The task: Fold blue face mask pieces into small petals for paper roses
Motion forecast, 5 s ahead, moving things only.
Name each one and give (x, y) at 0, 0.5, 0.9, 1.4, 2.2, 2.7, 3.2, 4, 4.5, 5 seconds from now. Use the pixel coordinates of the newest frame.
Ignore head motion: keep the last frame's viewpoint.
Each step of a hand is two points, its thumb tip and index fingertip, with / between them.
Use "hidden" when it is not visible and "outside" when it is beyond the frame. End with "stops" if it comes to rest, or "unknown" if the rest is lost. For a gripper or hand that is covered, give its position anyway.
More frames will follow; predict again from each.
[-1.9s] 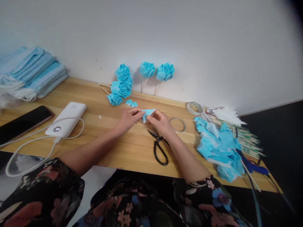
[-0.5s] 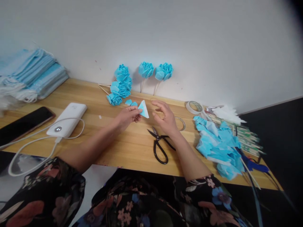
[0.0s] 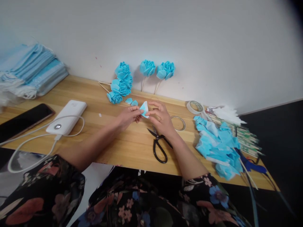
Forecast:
small folded blue mask piece: (144, 110) (145, 109) (146, 110) (145, 110) (144, 111) (145, 116) (146, 118) stops
left hand: (146, 112)/(141, 113) (147, 113)/(142, 115) (147, 113)/(142, 116) (147, 114)/(143, 116) (148, 116)/(143, 117) (146, 120)/(141, 121) (147, 122)/(141, 123) (148, 122)/(144, 122) (148, 121)/(143, 121) (149, 119)/(144, 120)
right hand: (148, 116)/(145, 116) (147, 114)/(148, 114) (147, 114)/(147, 106) (149, 114)/(147, 107) (149, 116)/(146, 108) (146, 115)/(146, 106) (148, 117)/(145, 108) (150, 114)/(146, 108) (148, 116)/(148, 115) (151, 115)/(146, 116)

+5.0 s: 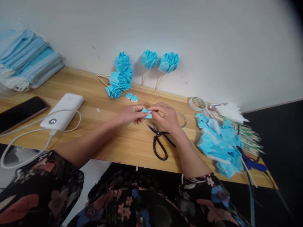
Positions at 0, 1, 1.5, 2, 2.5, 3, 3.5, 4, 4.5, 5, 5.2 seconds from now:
left hand: (149, 115)/(144, 116) (148, 113)/(144, 114) (148, 113)/(144, 115) (148, 113)/(144, 115) (147, 113)/(144, 115) (150, 109)/(145, 115) (148, 110)/(143, 115) (147, 106)/(143, 111) (147, 107)/(143, 112) stops
right hand: (151, 111)/(147, 112) (153, 112)/(144, 110) (150, 111)/(146, 110) (152, 109)/(147, 109) (149, 112)/(148, 110) (150, 112)/(148, 110) (150, 111)/(148, 110) (153, 110)/(147, 106) (149, 111)/(148, 110) (148, 111)/(148, 103) (148, 111)/(147, 106)

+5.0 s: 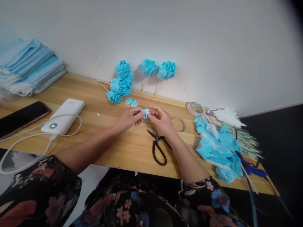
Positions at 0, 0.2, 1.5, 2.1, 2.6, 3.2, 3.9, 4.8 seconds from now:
small folded blue mask piece: (145, 113) (146, 113) (145, 115) (147, 115) (150, 123) (145, 113) (145, 113) (146, 117)
black scissors: (158, 145) (158, 145) (158, 145) (158, 145) (158, 145) (158, 143) (166, 141) (161, 137)
thin, nearly empty tape roll: (178, 125) (178, 125) (177, 125) (165, 116) (157, 115) (153, 114) (155, 117) (156, 118)
left hand: (147, 113)/(143, 117) (147, 113)/(144, 117) (147, 115)/(143, 118) (148, 115)/(144, 118) (150, 124)/(152, 125) (148, 114)/(146, 115) (147, 114)/(143, 116) (148, 117)/(144, 119)
right hand: (148, 116)/(148, 108) (147, 116)/(146, 110) (184, 126)/(179, 124) (167, 122)/(166, 123) (158, 122)/(155, 122) (160, 150)/(160, 139) (162, 141)/(156, 141) (154, 138)/(150, 133)

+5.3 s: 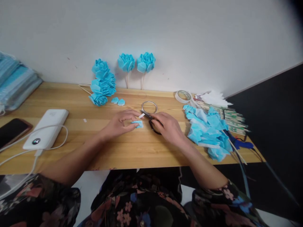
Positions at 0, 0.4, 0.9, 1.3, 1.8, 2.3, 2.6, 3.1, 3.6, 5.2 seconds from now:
small folded blue mask piece: (138, 124) (138, 122) (135, 117) (135, 119) (135, 119) (136, 120) (135, 119) (135, 118) (137, 113) (136, 123)
black scissors: (152, 122) (143, 119) stops
small white tape piece: (142, 116) (141, 114) (140, 119) (136, 121) (136, 121) (137, 120) hidden hidden hidden hidden
left hand: (139, 125)/(139, 127) (139, 122)/(138, 125) (135, 118)/(132, 121) (136, 120)/(133, 123) (136, 121)/(133, 124) (138, 121)/(136, 124) (138, 122)/(135, 122) (135, 120)/(132, 122) (134, 115)/(133, 114) unknown
right hand: (153, 120)/(148, 116) (144, 113)/(143, 116) (142, 116)/(145, 118) (139, 120)/(141, 123) (138, 119)/(140, 122) (138, 119)/(141, 121) (138, 118)/(140, 121) (141, 116)/(138, 106) (142, 117)/(137, 107) (138, 117)/(132, 111)

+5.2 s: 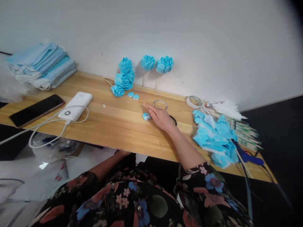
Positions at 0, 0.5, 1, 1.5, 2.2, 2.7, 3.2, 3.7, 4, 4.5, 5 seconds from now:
black scissors: (172, 120) (172, 120) (165, 119) (162, 116) (165, 113) (171, 101) (154, 108) (164, 97) (158, 100) (157, 103) (158, 106)
thin, nearly empty tape roll: (160, 105) (160, 105) (160, 105) (160, 105) (160, 105) (154, 91) (142, 91) (139, 88) (145, 94) (144, 96) (144, 97)
right hand: (150, 110)/(145, 105) (170, 102)/(167, 97) (163, 108)/(160, 106) (159, 116)/(159, 111) (165, 116)/(162, 114) (165, 110)/(161, 102) (153, 119)/(150, 108) (159, 109)/(161, 99) (155, 110)/(156, 101) (153, 112)/(153, 103) (155, 112)/(154, 106)

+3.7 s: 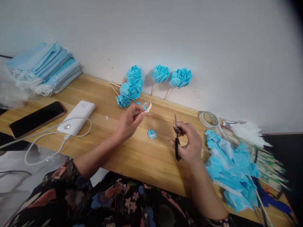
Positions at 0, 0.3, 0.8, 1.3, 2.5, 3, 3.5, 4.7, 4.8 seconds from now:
black scissors: (177, 138) (168, 133) (166, 134) (167, 135) (186, 155) (178, 153) (183, 161) stops
thin, nearly empty tape roll: (146, 107) (153, 115) (152, 115) (152, 117) (179, 133) stops
small white tape piece: hidden hidden hidden hidden (171, 135) (165, 124) (166, 130) (152, 118) (150, 118)
left hand: (145, 114)/(142, 113) (150, 120)/(150, 113) (151, 123)/(152, 107) (152, 123)/(153, 107) (174, 134)/(172, 133) (165, 120)/(161, 122) (166, 129)/(161, 131) (150, 119)/(152, 120) (148, 119)/(150, 120)
right hand: (168, 136)/(171, 123) (162, 132)/(164, 120) (160, 133)/(161, 122) (162, 132)/(161, 124) (177, 152)/(177, 140) (178, 155)/(174, 141) (166, 133)/(165, 134) (156, 131)/(151, 121) (156, 131)/(150, 121)

